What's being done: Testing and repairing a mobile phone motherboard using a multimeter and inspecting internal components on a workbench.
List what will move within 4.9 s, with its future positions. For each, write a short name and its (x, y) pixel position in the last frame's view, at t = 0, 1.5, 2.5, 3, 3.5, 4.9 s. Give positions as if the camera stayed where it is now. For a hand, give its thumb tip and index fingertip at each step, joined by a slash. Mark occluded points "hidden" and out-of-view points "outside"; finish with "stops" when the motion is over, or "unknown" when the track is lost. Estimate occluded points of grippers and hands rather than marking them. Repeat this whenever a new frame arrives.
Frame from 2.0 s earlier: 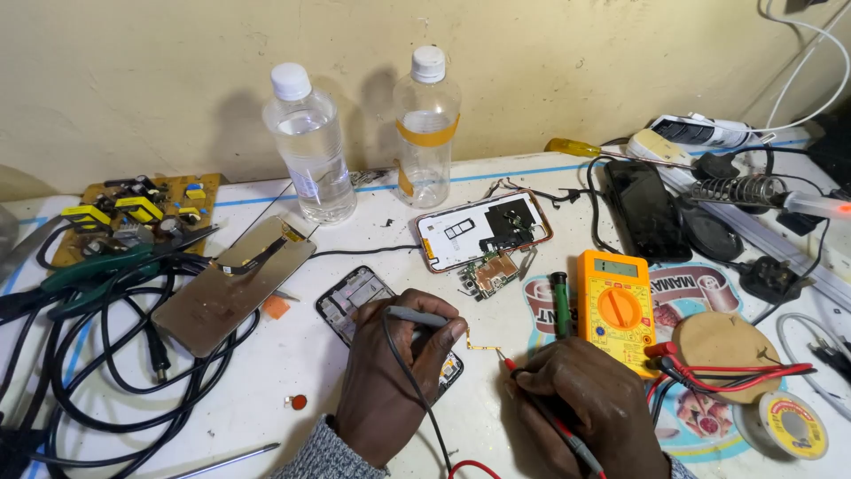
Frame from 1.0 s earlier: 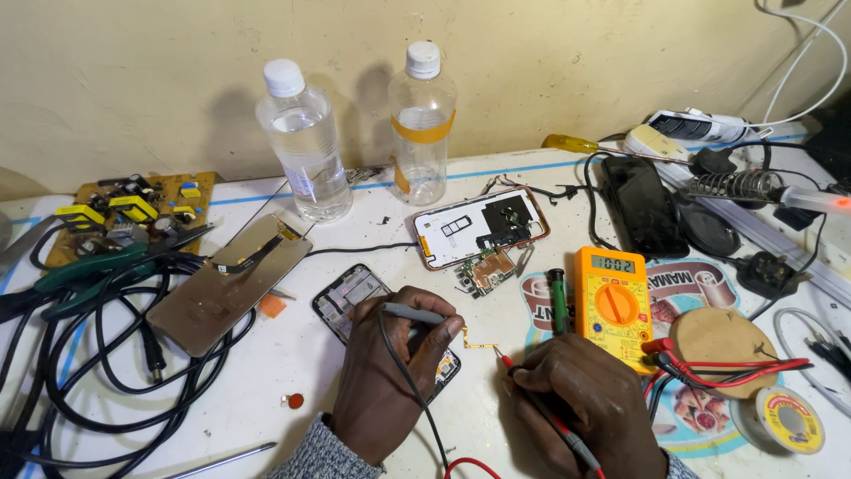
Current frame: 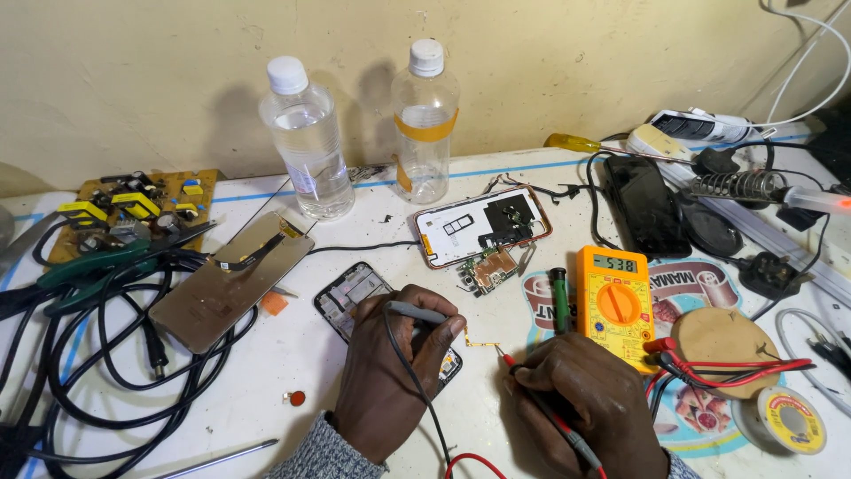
grey multimeter probe with black lead: (418, 313) (416, 312) (411, 311) (483, 326) (566, 345) (551, 363)
red and grey multimeter probe: (552, 414) (551, 415) (560, 409) (554, 391) (584, 371) (568, 374)
left hand: (452, 320)/(449, 326) (454, 322)/(449, 328) (447, 314)/(444, 320) (509, 365)/(503, 381) (475, 349)/(481, 352) (355, 328)/(354, 346)
right hand: (511, 379)/(517, 389) (512, 380)/(518, 390) (524, 371)/(528, 380) (515, 402)/(516, 361) (576, 374)/(537, 339) (540, 380)/(523, 343)

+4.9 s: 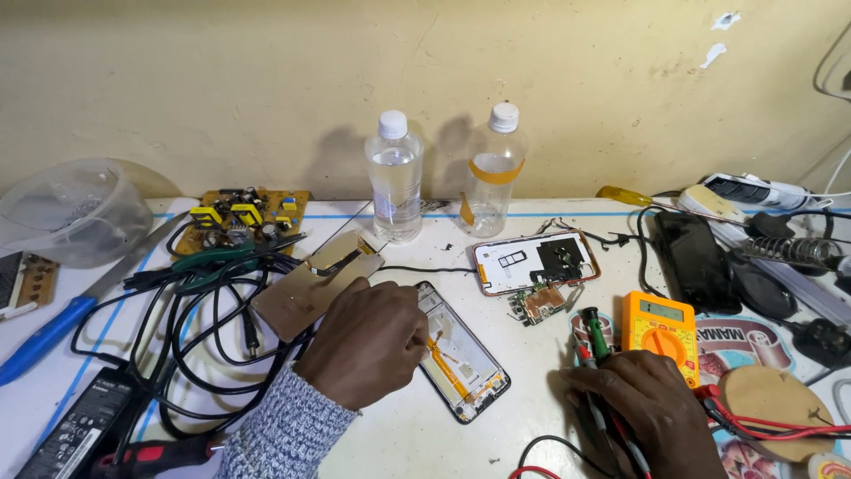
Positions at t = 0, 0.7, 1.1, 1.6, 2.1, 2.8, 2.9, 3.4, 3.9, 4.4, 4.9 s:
grey multimeter probe with black lead: (593, 399) (595, 399) (591, 398) (584, 379) (582, 323) (589, 347) (589, 350) (587, 346) (586, 346) (565, 352) (567, 355)
red and grey multimeter probe: (609, 412) (608, 415) (607, 415) (608, 403) (599, 328) (577, 343) (579, 346) (577, 343) (577, 346) (562, 366) (563, 367)
phone frame with orange ribbon: (456, 354) (456, 354) (456, 354) (465, 349) (448, 319) (428, 304) stops
phone motherboard: (540, 303) (540, 303) (540, 303) (540, 303) (540, 303) (545, 302) (547, 303) (547, 312) (524, 267) (532, 269) (534, 268)
white and black phone back housing: (533, 262) (533, 262) (533, 262) (533, 262) (533, 262) (533, 262) (533, 262) (545, 266) (552, 269) stops
left hand: (414, 341)/(412, 357) (416, 317)/(409, 318) (395, 283)/(385, 303) (427, 372)/(474, 330) (406, 333)/(457, 285) (542, 329)/(526, 301) (540, 328)/(525, 306) (536, 331)/(534, 310) (520, 259)/(515, 254) (532, 333)/(525, 320) (535, 323)/(526, 319)
right hand: (581, 415)/(566, 377) (586, 416)/(562, 380) (582, 415)/(563, 379) (576, 457)/(566, 372) (622, 434)/(576, 328) (570, 395)/(567, 355) (573, 397)/(567, 360) (572, 398)/(566, 359) (572, 395)/(563, 361) (563, 404)/(562, 387) (565, 404)/(566, 387)

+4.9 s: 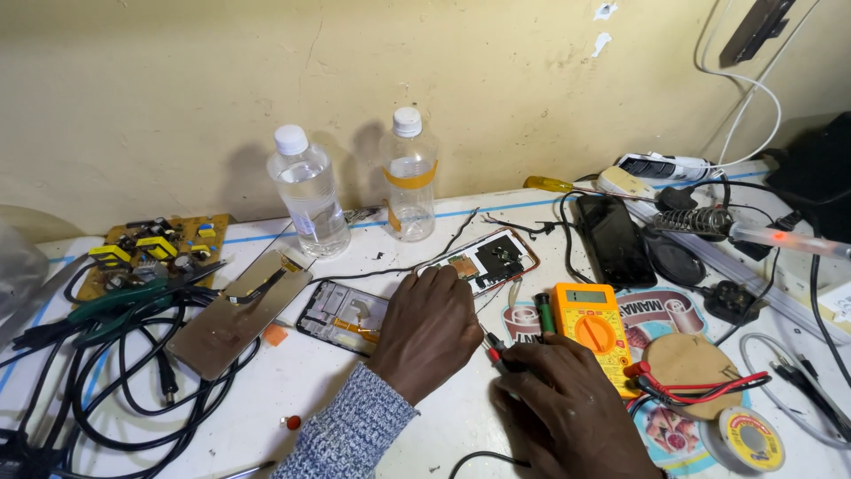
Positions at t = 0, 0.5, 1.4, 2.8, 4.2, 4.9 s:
grey multimeter probe with black lead: (501, 349) (500, 373) (529, 399) stops
red and grey multimeter probe: (497, 362) (499, 388) (521, 409) stops
white and black phone back housing: (481, 263) (481, 263) (473, 268) (465, 268) (449, 267) (437, 261)
left hand: (467, 322)/(458, 319) (473, 326)/(461, 323) (429, 290)/(444, 275) (453, 309)/(445, 270) (453, 303)/(450, 262) (481, 293)/(477, 277)
right hand: (496, 401)/(496, 383) (493, 398)/(498, 392) (490, 314)/(478, 312) (504, 291)/(523, 284) (505, 265)/(495, 259) (489, 260)/(484, 247)

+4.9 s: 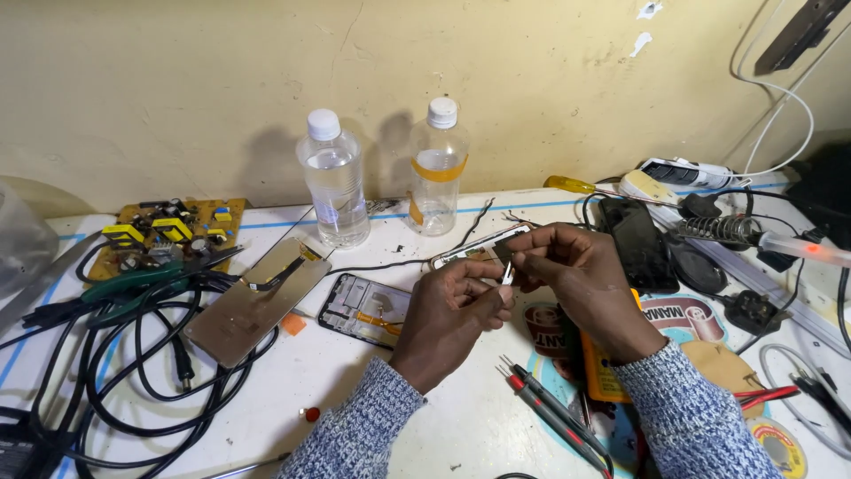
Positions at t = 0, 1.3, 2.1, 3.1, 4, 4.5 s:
soldering iron with glowing handle: (782, 243) (782, 243) hidden (659, 227) (602, 245) (598, 248)
small silver metal piece: (508, 273) (497, 278) hidden hidden (476, 237) (477, 239)
left hand: (508, 291)/(502, 275) (482, 280)/(486, 288) (495, 273)/(501, 262) (474, 255)/(471, 249) (476, 257)/(478, 241) (476, 258)/(477, 244)
right hand: (515, 259)/(509, 246) (504, 252)/(502, 252) (689, 201)/(719, 183) (645, 236)/(631, 228) (589, 252)/(586, 237) (584, 255)/(585, 242)

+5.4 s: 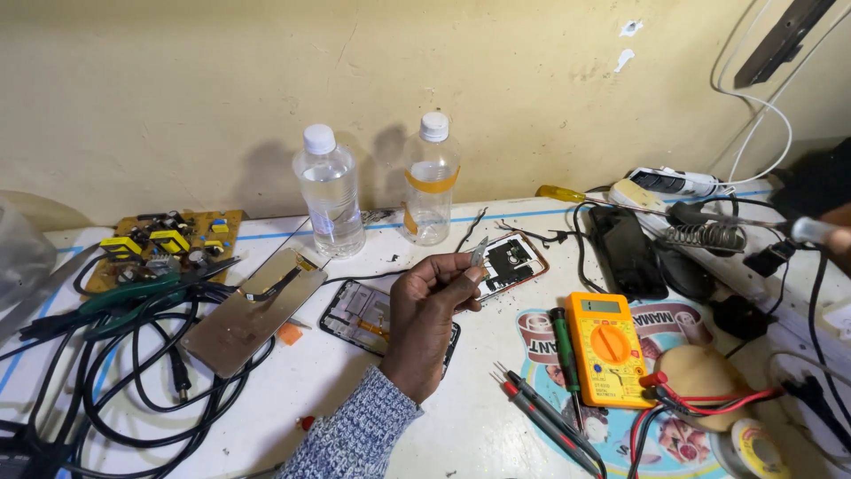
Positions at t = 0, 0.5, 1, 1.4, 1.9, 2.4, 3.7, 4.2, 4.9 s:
phone frame with orange ribbon: (375, 323) (375, 323) (375, 323) (375, 323) (375, 323) (375, 323) (395, 328) (392, 325) (396, 251)
soldering iron with glowing handle: (811, 230) (826, 242) (795, 246) (769, 249) (763, 243) stops
small silver metal piece: (479, 254) (475, 256) (478, 256) (477, 261) (496, 273) (516, 285) (497, 338) stops
left hand: (480, 272)/(480, 263) (481, 273)/(477, 263) (478, 273)/(478, 264) (476, 274)/(480, 265) (518, 300)/(522, 292) (513, 300)/(515, 296) (367, 360)/(395, 301) (374, 339)/(393, 287) (390, 213)/(370, 208)
right hand: (804, 233)/(804, 219) (798, 246)/(788, 227) unknown

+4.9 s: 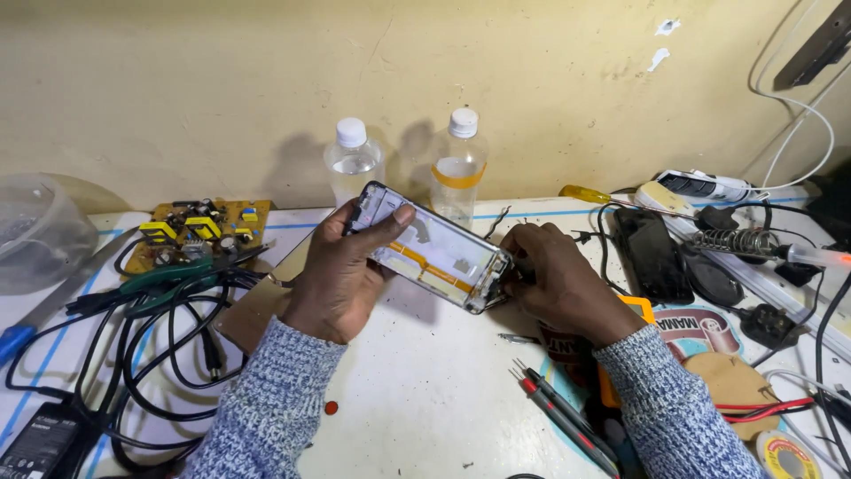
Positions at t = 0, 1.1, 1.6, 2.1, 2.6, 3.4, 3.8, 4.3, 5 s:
grey multimeter probe with black lead: (564, 404) (564, 404) (564, 404) (564, 404) (564, 404) (564, 404) (564, 404) (564, 404) (586, 432)
phone frame with orange ribbon: (428, 249) (474, 286) (477, 281) (488, 294) (492, 304) (494, 307) (469, 327) (468, 345) (461, 332)
phone motherboard: hidden (535, 234) (549, 250) (528, 247) (643, 250) (519, 257) (527, 258) (525, 258) (543, 244)
left hand: (420, 210)/(399, 205) (471, 271)/(446, 246) (469, 278)/(466, 240) (471, 277)/(483, 248) (476, 280)/(482, 250) (481, 282)/(485, 249) (471, 294)/(461, 247) (475, 311)/(464, 278) (538, 425)/(581, 429)
right hand: (509, 291)/(502, 264) (527, 251)/(549, 243) (532, 270)/(551, 224) (534, 268)/(536, 225) (637, 274)/(644, 234) (531, 270)/(536, 237) (548, 263)/(553, 242) (546, 265)/(541, 242) (570, 248)/(568, 234)

